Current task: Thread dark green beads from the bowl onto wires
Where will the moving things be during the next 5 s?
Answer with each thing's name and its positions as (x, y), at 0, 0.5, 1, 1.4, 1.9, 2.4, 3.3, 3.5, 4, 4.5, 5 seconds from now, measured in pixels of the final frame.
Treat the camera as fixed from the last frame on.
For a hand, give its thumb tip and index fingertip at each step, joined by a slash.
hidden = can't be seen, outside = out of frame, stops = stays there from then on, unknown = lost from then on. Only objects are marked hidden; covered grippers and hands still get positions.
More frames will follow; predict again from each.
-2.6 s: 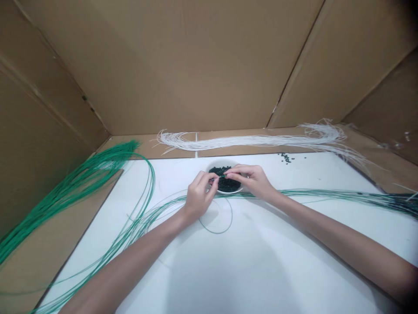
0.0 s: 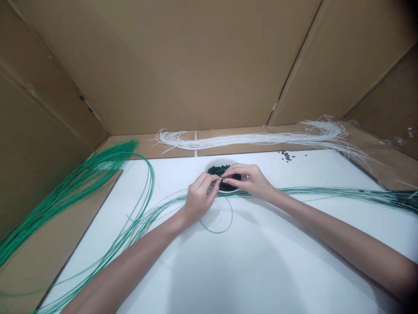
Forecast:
thin green wire: (219, 233) (219, 233) (219, 232) (222, 237) (223, 242) (223, 241) (222, 235) (219, 232) stops
left hand: (218, 184)/(221, 181) (218, 184)/(221, 181) (219, 182)/(222, 181) (215, 166)/(225, 176) (222, 176)/(228, 182) (219, 174)/(221, 185) (212, 173)/(212, 176) (210, 172)/(211, 174) (211, 177)/(214, 176) (215, 181)/(218, 179) (215, 182)/(219, 179)
right hand: (226, 181)/(223, 179) (226, 181)/(223, 179) (226, 180)/(224, 181) (230, 171)/(227, 175) (230, 182)/(228, 184) (236, 179)/(234, 181) (224, 181)/(218, 166) (227, 189)/(222, 185) (226, 174)/(222, 174) stops

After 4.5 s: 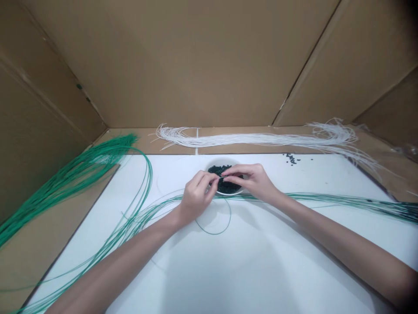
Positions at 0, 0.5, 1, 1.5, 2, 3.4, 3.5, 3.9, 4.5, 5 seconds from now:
left hand: (215, 182)/(219, 180) (216, 183)/(220, 180) (215, 183)/(220, 180) (216, 183)/(220, 181) (217, 183)/(220, 182) (217, 184)/(220, 182) (216, 184)/(220, 182) (216, 184)/(220, 182) (216, 177)/(222, 157) (218, 176)/(222, 174)

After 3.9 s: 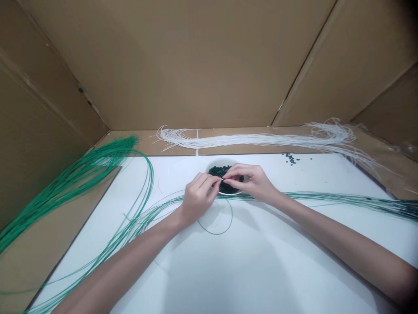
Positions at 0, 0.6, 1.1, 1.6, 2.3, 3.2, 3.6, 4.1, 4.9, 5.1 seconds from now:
left hand: (218, 184)/(221, 182) (217, 177)/(223, 157) (219, 176)/(223, 174) (216, 173)/(215, 174) (219, 175)/(219, 176) (219, 174)/(219, 176) (218, 174)/(219, 176) (218, 176)/(220, 176) (216, 172)/(218, 170) (218, 173)/(221, 172)
right hand: (228, 182)/(224, 181) (231, 174)/(228, 175) (231, 174)/(228, 176) (231, 174)/(224, 170) (231, 175)/(230, 167) (231, 175)/(230, 172) (231, 176)/(227, 172) (231, 176)/(227, 172) (232, 175)/(230, 170) (232, 175)/(233, 170)

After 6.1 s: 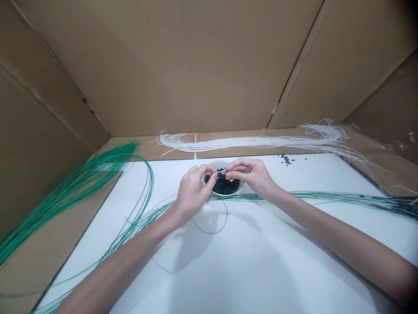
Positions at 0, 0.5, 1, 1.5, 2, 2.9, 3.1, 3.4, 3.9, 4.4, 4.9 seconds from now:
left hand: (214, 175)/(217, 174) (216, 177)/(219, 176) (216, 177)/(220, 177) (218, 178)/(221, 179) (219, 178)/(221, 178) (219, 179)/(220, 177) (218, 179)/(219, 171) (221, 182)/(222, 178) (217, 180)/(218, 176) (211, 181)/(212, 179) (214, 186)/(217, 184)
right hand: (228, 175)/(229, 172) (227, 178)/(227, 175) (227, 179)/(225, 176) (227, 180)/(223, 176) (226, 180)/(224, 177) (226, 180)/(225, 177) (227, 180)/(224, 179) (227, 180)/(224, 181) (228, 175)/(225, 180) (229, 180)/(230, 175) (231, 180)/(225, 178)

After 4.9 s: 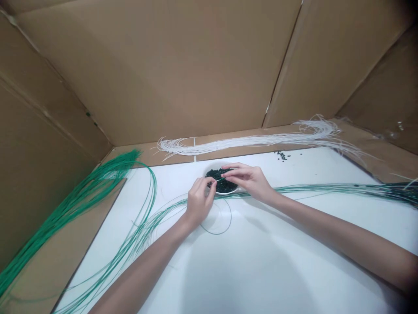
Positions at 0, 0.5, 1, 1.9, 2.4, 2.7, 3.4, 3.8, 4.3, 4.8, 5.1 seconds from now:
left hand: (214, 185)/(216, 184) (214, 187)/(217, 185) (214, 187)/(216, 185) (215, 187)/(216, 186) (215, 187)/(217, 186) (214, 188)/(217, 187) (218, 189)/(220, 188) (218, 189)/(219, 188) (216, 189)/(218, 187) (213, 182)/(214, 181) (209, 179)/(207, 178)
right hand: (229, 179)/(223, 177) (228, 183)/(225, 179) (229, 180)/(225, 177) (228, 183)/(226, 180) (229, 183)/(227, 180) (230, 183)/(226, 183) (228, 187)/(223, 174) (228, 186)/(223, 173) (223, 185)/(221, 182) (221, 180)/(218, 181) (216, 175)/(213, 177)

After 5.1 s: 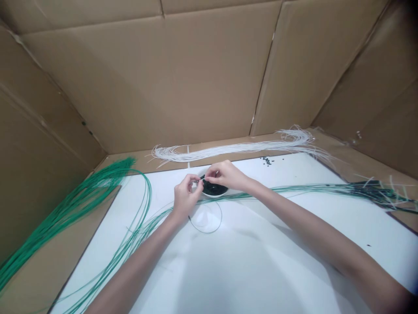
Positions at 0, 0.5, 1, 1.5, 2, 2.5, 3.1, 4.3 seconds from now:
thin green wire: (208, 232) (212, 222) (211, 230) stops
dark green bead: hidden hidden (213, 177) (210, 179) (209, 179) (210, 179) (210, 180) (208, 185)
left hand: (202, 183)/(200, 182) (183, 168)/(187, 170) (200, 181)/(199, 182) (201, 187)/(202, 186) (201, 186)/(202, 186) (201, 187)/(203, 186) stops
right hand: (208, 180)/(206, 181) (215, 188)/(212, 191) (216, 178)/(211, 178) (214, 180)/(210, 181) (215, 180)/(210, 180) (214, 180)/(210, 180) (214, 181)/(210, 180) (213, 187)/(209, 186)

